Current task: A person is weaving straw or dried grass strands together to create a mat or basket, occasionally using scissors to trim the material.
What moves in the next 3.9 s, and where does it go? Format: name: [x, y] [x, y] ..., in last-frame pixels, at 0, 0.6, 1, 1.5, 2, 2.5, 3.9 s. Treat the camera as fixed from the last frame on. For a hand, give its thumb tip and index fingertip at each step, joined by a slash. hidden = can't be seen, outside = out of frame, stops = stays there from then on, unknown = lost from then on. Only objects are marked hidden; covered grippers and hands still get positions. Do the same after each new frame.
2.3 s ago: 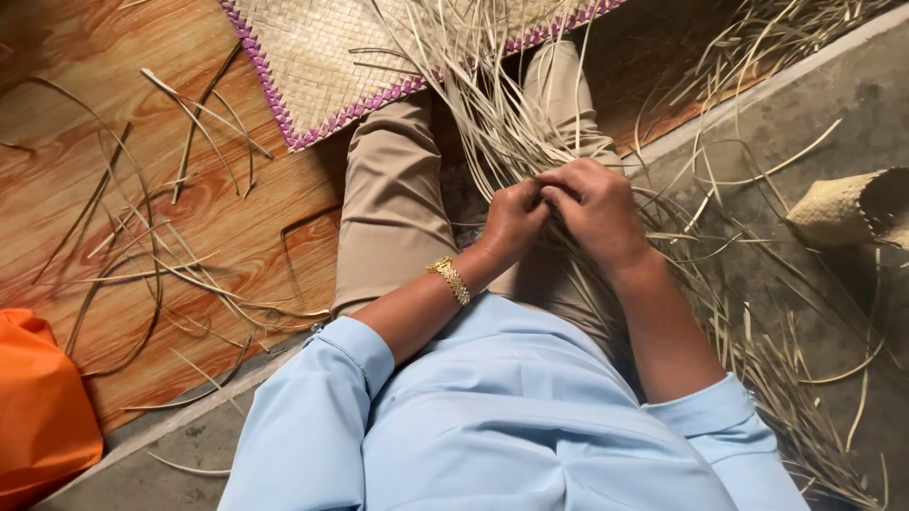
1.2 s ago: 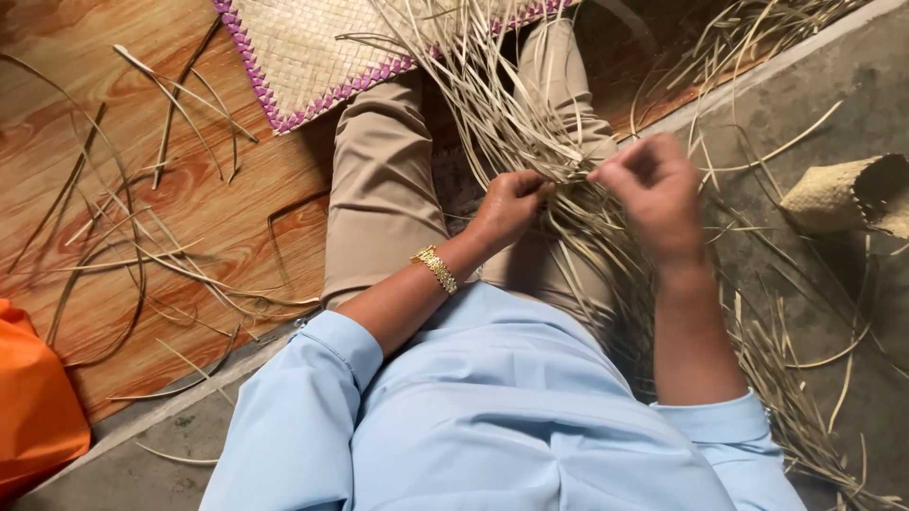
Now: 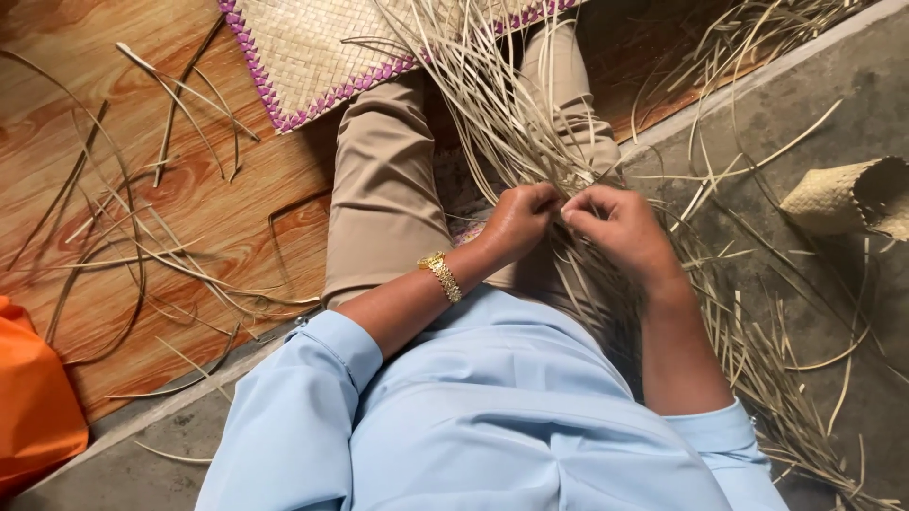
left hand: [561, 211]/[563, 208] [559, 218]/[563, 212] [565, 208]/[563, 205] [564, 203]/[554, 189] [560, 209]/[555, 203] [567, 223]/[558, 216] [562, 211]/[565, 197]
right hand: [570, 219]/[566, 214] [553, 197]/[560, 181] [569, 244]/[578, 240] [579, 226]/[577, 220] [569, 228]/[575, 219] [563, 212]/[561, 204] [590, 223]/[599, 231]

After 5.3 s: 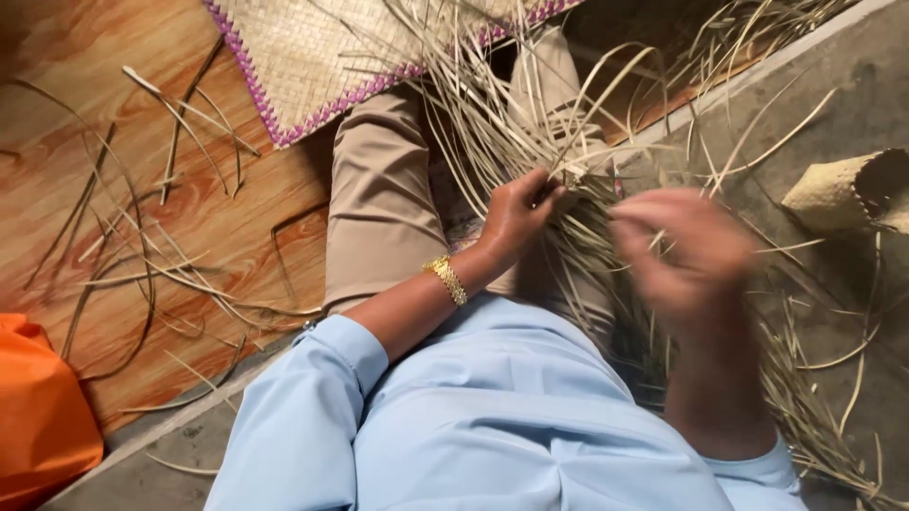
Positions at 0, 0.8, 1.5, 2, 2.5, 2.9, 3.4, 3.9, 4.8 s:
bundle of partly woven straw strands: [571, 179] [553, 192] [569, 184] [582, 170] [589, 175] [589, 171] [586, 169] [588, 174] [585, 187]
left hand: [563, 192]/[558, 188] outside [556, 206]/[540, 179] [567, 185]/[562, 183] [577, 188]/[553, 178] [569, 190]/[584, 187] [576, 196]/[590, 184] [577, 198]/[593, 194] [580, 208]/[583, 205]
right hand: [629, 226]/[632, 197] [548, 246]/[557, 242] [563, 238]/[565, 232] [683, 285]/[685, 302] [602, 196]/[605, 189] [595, 197]/[599, 192] [593, 203]/[594, 193] [594, 213]/[591, 202] [602, 213]/[596, 209]

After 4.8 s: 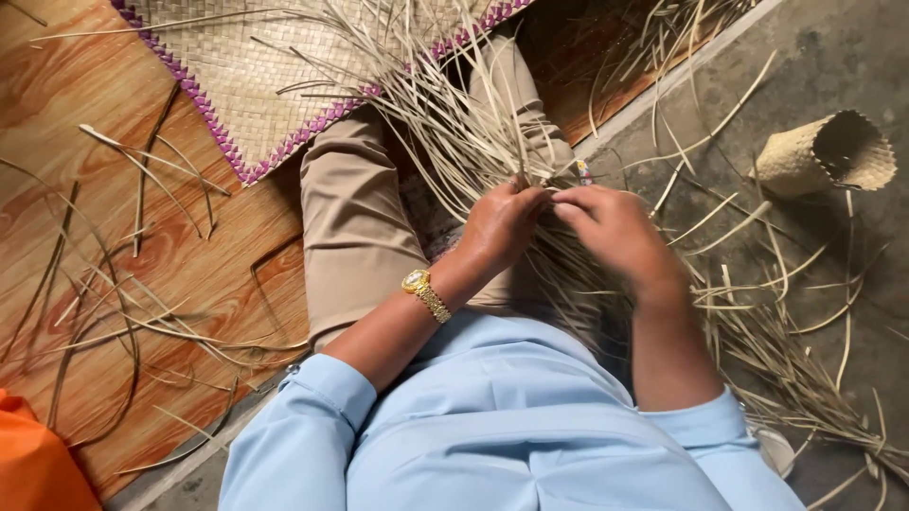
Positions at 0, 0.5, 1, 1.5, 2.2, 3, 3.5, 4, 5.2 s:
bundle of partly woven straw strands: [545, 182] [546, 188] [544, 174] [526, 171] [535, 179] [537, 173] [538, 177] [525, 177] [515, 192]
left hand: [544, 204]/[547, 200] [541, 205]/[542, 202] [530, 196]/[529, 169] [524, 194]/[492, 152] [545, 210]/[535, 199] [531, 191]/[528, 194] [540, 201]/[530, 188] [537, 202]/[529, 188] [512, 206]/[480, 198]
right hand: [564, 207]/[559, 202] [636, 229]/[632, 225] [660, 207]/[651, 187] [537, 162]/[541, 156] [522, 142]/[533, 145] [549, 201]/[552, 187] [545, 222]/[540, 214] [537, 172]/[539, 167] [522, 190]/[520, 184]

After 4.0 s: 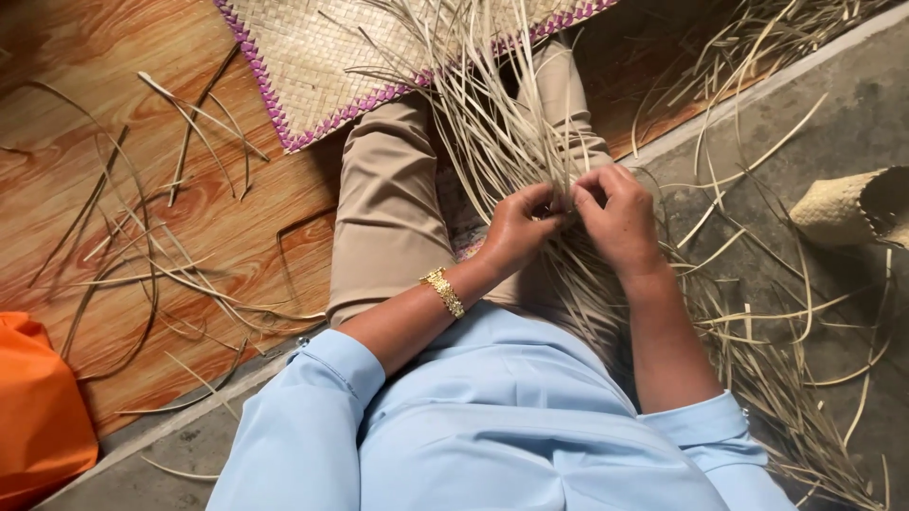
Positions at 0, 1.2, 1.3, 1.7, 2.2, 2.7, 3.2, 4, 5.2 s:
bundle of partly woven straw strands: [562, 196] [552, 208] [555, 211] [560, 197] [556, 214] [566, 202] [562, 207] [553, 196] [540, 203]
left hand: [570, 222]/[564, 207] [547, 222]/[517, 209] [561, 239]/[542, 236] [556, 204]/[555, 194] [348, 54]/[368, 75] [567, 192]/[571, 190] [342, 43]/[353, 47] [567, 192]/[548, 177] [535, 216]/[527, 208]
right hand: [576, 194]/[578, 189] [559, 208]/[558, 201] [554, 205]/[554, 198] [565, 206]/[563, 201] [572, 209]/[573, 206] [582, 197]/[577, 190] [590, 205]/[588, 202] [556, 194]/[563, 195] [548, 190]/[555, 138]

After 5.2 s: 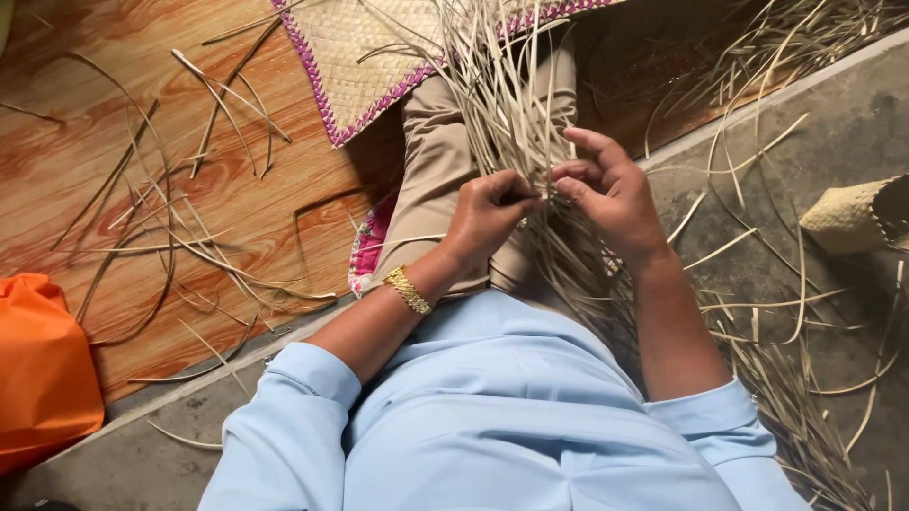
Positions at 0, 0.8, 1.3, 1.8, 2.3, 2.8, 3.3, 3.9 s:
bundle of partly woven straw strands: [548, 196] [553, 202] [564, 198] [577, 204] [578, 208] [569, 206] stops
left hand: [543, 209]/[535, 201] [551, 232]/[546, 225] [560, 221]/[553, 219] [568, 229]/[558, 225] [562, 220]/[559, 219] [562, 233]/[560, 228] [562, 244]/[559, 239] [558, 235]/[557, 230]
right hand: [558, 184]/[567, 131] [561, 223]/[566, 213] [568, 207]/[568, 199] [570, 245]/[591, 231] [573, 251]/[571, 238] [572, 221]/[582, 214] [568, 222]/[579, 216] [588, 219]/[576, 211]

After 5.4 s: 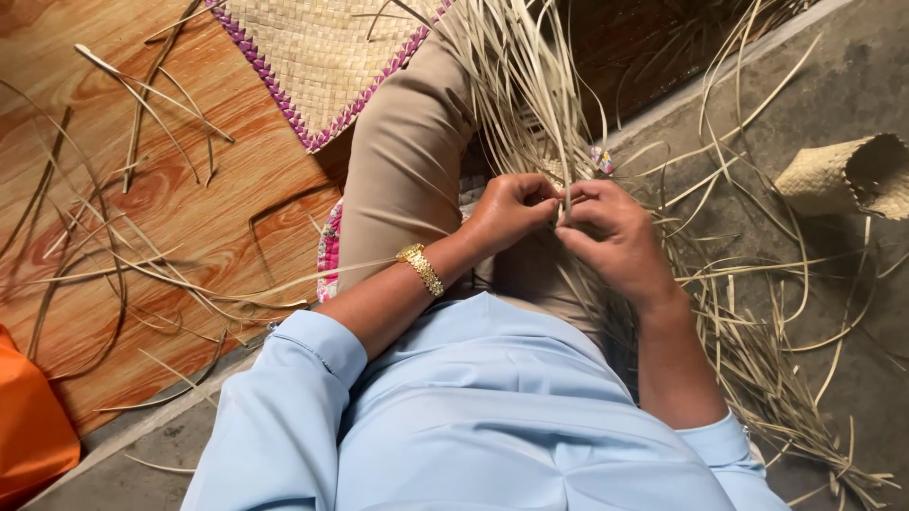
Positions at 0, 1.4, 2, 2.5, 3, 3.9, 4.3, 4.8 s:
left hand: [555, 204]/[554, 202] [526, 188]/[536, 190] [545, 192]/[552, 190] [553, 203]/[547, 199] [556, 197]/[554, 199] [564, 202]/[560, 198] [563, 204]/[553, 197] [567, 199]/[563, 193]
right hand: [563, 230]/[568, 224] [559, 223]/[559, 225] [558, 223]/[560, 229] [558, 226]/[561, 233] [569, 164]/[567, 165] [570, 185]/[570, 177] [574, 230]/[587, 229] [583, 217]/[594, 207]

